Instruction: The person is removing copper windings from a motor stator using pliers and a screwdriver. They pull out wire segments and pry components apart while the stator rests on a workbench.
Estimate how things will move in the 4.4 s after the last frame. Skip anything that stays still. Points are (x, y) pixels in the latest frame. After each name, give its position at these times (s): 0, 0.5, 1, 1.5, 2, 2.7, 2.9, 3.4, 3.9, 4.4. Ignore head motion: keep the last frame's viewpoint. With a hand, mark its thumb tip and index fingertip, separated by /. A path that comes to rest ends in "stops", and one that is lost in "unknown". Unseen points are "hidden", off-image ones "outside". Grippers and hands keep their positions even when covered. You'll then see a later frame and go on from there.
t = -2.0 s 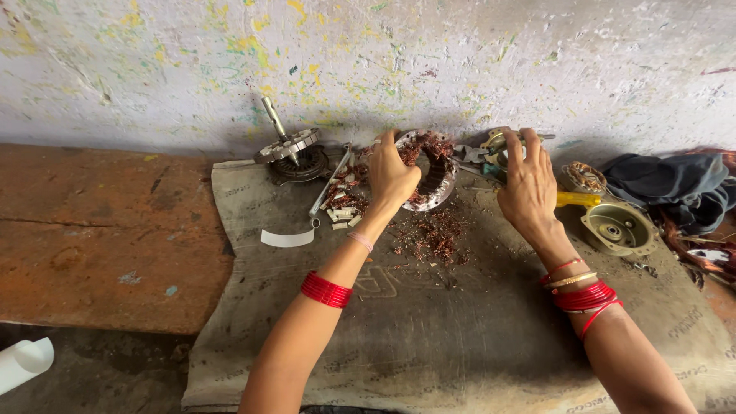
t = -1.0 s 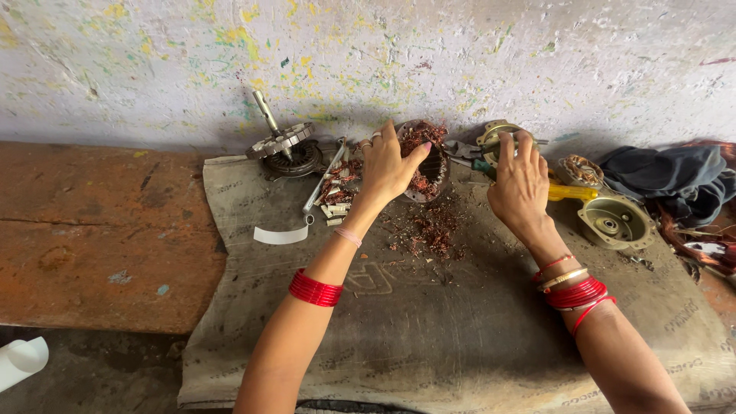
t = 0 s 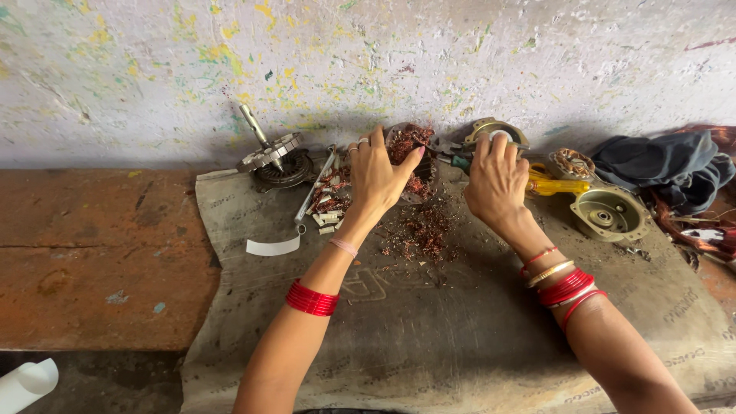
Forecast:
round motor stator with copper windings: (409, 162) (407, 161) (406, 165) (406, 166) (396, 170) (398, 165) (397, 165) (401, 168) stops
green-handled cutting pliers: (461, 159) (454, 164) (453, 171) (467, 179) (449, 194) (472, 220) (486, 195) (465, 187) (457, 180) (457, 182)
left hand: (423, 151)/(377, 127) (423, 157)/(371, 128) (408, 168)/(372, 126) (399, 169)/(393, 125) (382, 167)/(381, 130) (382, 166)/(385, 129) (381, 168)/(382, 130) (387, 174)/(386, 130) (392, 172)/(389, 138) (391, 174)/(380, 132)
right hand: (484, 181)/(489, 140) (478, 185)/(481, 156) (465, 191)/(472, 179) (485, 209)/(474, 197) (462, 223)/(443, 211) (461, 236)/(451, 234) (479, 214)/(483, 211) (464, 202)/(479, 171) (454, 198)/(476, 170) (451, 197)/(473, 172)

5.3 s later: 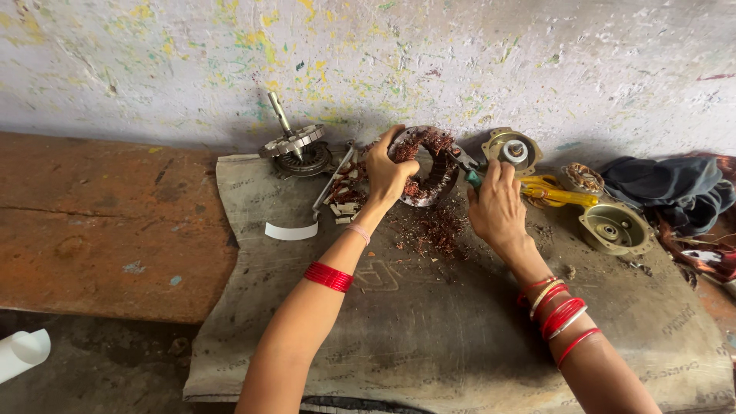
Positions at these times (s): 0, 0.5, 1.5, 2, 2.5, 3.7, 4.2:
green-handled cutting pliers: (475, 176) (472, 178) (473, 215) (488, 213) (488, 204) (480, 167) (484, 165)
left hand: (411, 170)/(408, 131) (414, 168)/(407, 128) (396, 163)/(397, 133) (397, 166)/(394, 130) (411, 168)/(411, 136) (412, 167)/(410, 131) (405, 170)/(412, 130)
right hand: (470, 193)/(495, 161) (482, 200)/(492, 179) (456, 230)/(460, 241) (500, 225)/(491, 191) (517, 214)/(492, 165) (488, 188)/(498, 149) (502, 184)/(501, 145)

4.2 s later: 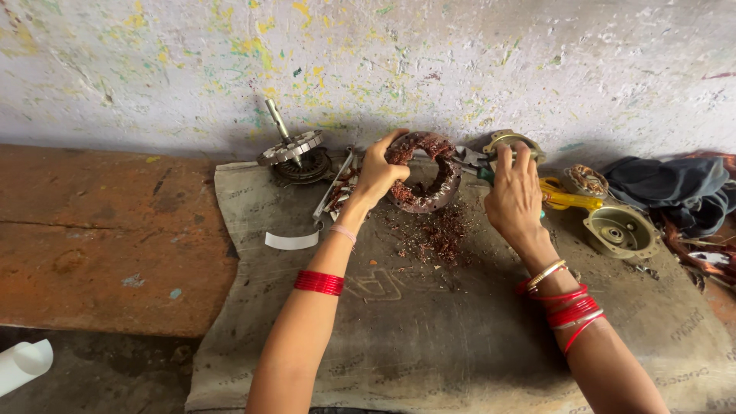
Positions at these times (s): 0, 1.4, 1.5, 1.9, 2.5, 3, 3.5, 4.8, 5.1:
green-handled cutting pliers: (486, 169) (484, 188) (486, 189) (496, 190) (495, 194) (490, 175) (491, 168) (492, 175) (485, 179)
left hand: (406, 176)/(413, 134) (406, 172)/(420, 133) (404, 173)/(419, 132) (409, 173)/(426, 134) (411, 171)/(426, 132) (404, 164)/(416, 132) (415, 174)/(406, 125) (399, 143)/(400, 126) (402, 140)/(403, 136)
right hand: (505, 189)/(504, 148) (496, 210)/(478, 197) (497, 215)/(482, 206) (511, 224)/(494, 205) (499, 232)/(487, 220) (520, 186)/(517, 162) (497, 181)/(510, 157) (489, 188)/(501, 157) (484, 195)/(493, 159)

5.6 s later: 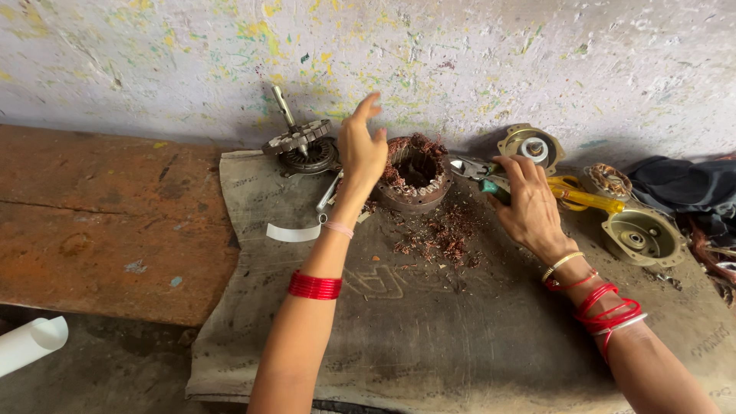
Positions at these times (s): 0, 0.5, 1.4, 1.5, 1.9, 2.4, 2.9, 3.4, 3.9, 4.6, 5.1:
green-handled cutting pliers: (490, 179) (483, 182) (468, 201) (464, 206) (456, 217) (450, 215) (460, 194) (487, 187) (494, 185) (487, 190) (493, 187)
left hand: (383, 127)/(377, 95) (399, 196)/(413, 134) (408, 142)/(393, 123) (409, 142)/(397, 118) (407, 146)/(400, 119) (402, 142)/(392, 128) (403, 141)/(390, 127) (411, 126)/(405, 127) (413, 143)/(411, 120) (426, 153)/(426, 134) (428, 140)/(425, 132)
right hand: (489, 197)/(498, 157) (487, 200)/(492, 156) (484, 213)/(469, 167) (486, 215)/(464, 169) (469, 220)/(457, 188) (461, 222)/(455, 192) (475, 194)/(469, 175) (501, 201)/(487, 154) (502, 200)/(495, 157) (500, 207)/(487, 162) (506, 202)/(495, 158)

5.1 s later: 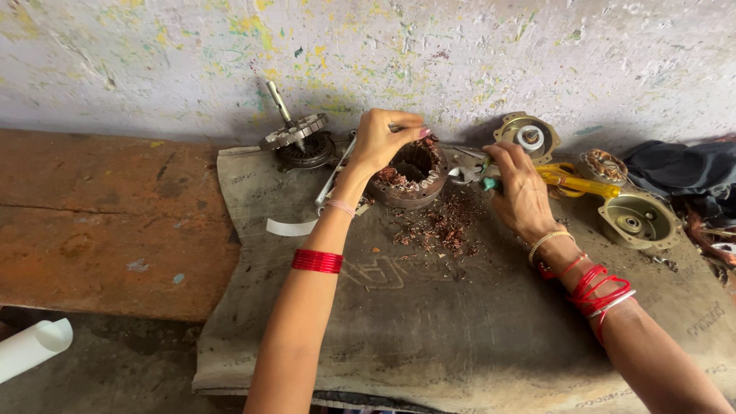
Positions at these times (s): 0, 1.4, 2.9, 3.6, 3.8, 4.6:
green-handled cutting pliers: (489, 176) (472, 152) (468, 157) (475, 155) (475, 155) (478, 162)
left hand: (423, 132)/(420, 124) (411, 122)/(407, 124) (394, 152)/(406, 128) (392, 145)/(409, 128) (390, 146)/(407, 129) (392, 141)/(405, 125)
right hand: (502, 190)/(490, 147) (493, 163)/(487, 161) (488, 184)/(474, 175) (504, 179)/(482, 176) (498, 179)/(479, 178) (497, 197)/(490, 188)

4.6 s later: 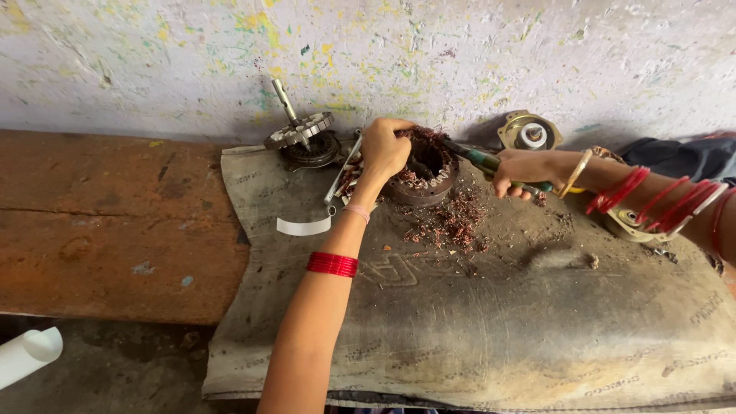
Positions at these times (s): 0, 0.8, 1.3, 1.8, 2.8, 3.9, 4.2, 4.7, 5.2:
right hand: (502, 195)/(494, 186) (499, 167)/(506, 156) (511, 163)/(506, 147) (502, 165)/(507, 158) (513, 174)/(510, 164) (505, 173)/(508, 165) (514, 172)/(511, 160) (515, 166)/(505, 160) (496, 174)/(500, 172)

